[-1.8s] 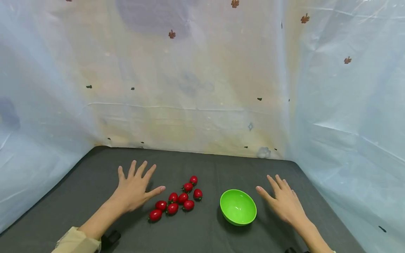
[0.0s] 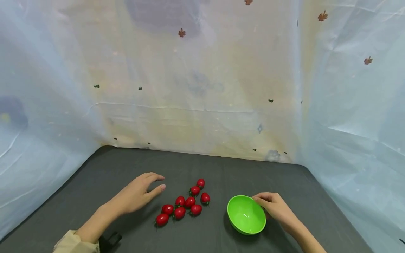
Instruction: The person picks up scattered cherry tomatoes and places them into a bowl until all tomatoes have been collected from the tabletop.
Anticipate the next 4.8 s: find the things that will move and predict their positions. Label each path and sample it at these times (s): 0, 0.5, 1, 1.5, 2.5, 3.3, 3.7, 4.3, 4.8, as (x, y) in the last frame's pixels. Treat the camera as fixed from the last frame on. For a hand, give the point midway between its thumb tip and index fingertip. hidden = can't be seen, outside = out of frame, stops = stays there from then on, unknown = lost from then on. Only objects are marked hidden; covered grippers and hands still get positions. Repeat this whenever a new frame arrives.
red cherry tomato: (168, 209) (168, 209) (168, 209) (168, 209) (166, 208) (165, 205) (170, 199) (204, 198) (228, 201)
left hand: (162, 184) (164, 198) (165, 206) (167, 207) (167, 211) (165, 206) (169, 201) (203, 199) (228, 203)

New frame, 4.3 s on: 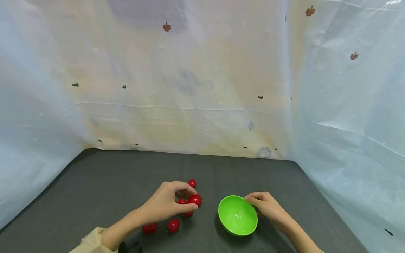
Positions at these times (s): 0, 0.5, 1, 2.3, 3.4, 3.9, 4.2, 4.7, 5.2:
red cherry tomato: (195, 200) (220, 202) (232, 211) (237, 218) stops
left hand: (194, 203) (220, 204) (232, 209) (161, 211) (146, 213) (146, 215) (148, 219) (149, 224) (149, 229)

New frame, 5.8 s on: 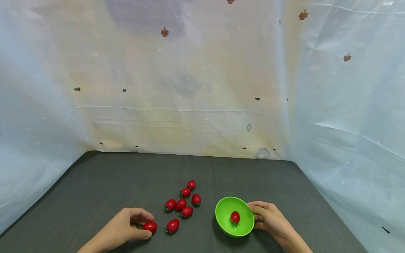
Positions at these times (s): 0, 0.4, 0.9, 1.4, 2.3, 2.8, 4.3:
red cherry tomato: (150, 228) (150, 226) (150, 225) (151, 223) (167, 209) (210, 206) (228, 225)
left hand: (149, 228) (149, 226) (149, 226) (150, 224) (168, 210) (211, 207) (217, 208)

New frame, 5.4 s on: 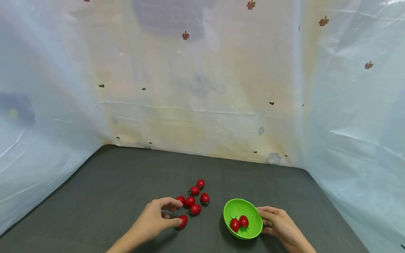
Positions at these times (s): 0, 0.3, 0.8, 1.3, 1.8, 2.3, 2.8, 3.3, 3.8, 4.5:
left hand: (180, 215) (180, 217) (179, 217) (180, 219) (181, 221) (182, 226) (184, 230) (184, 232) (182, 224) (180, 219)

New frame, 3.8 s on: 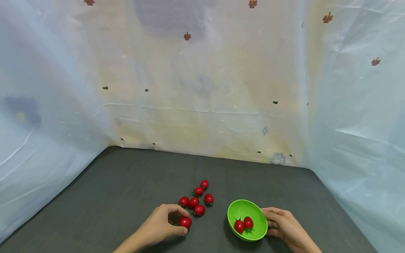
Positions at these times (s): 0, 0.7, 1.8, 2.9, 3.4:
red cherry tomato: (185, 223) (182, 218) (182, 217) (189, 213) hidden
left hand: (186, 225) (184, 220) (182, 218) (191, 214) unknown

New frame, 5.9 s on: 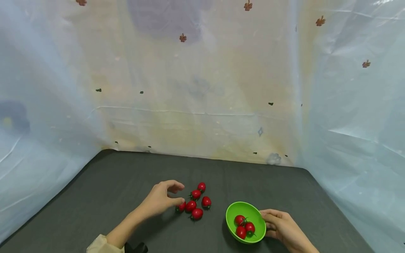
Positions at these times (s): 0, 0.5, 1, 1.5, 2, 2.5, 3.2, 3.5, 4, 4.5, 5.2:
red cherry tomato: (181, 207) (181, 207) (181, 207) (181, 207) (181, 211) (180, 207) (181, 205) (183, 205) (187, 206) (191, 206) (236, 210)
left hand: (182, 195) (182, 197) (183, 198) (184, 206) (184, 215) (182, 210) (183, 208) (185, 208) (190, 207) (195, 205) (239, 213)

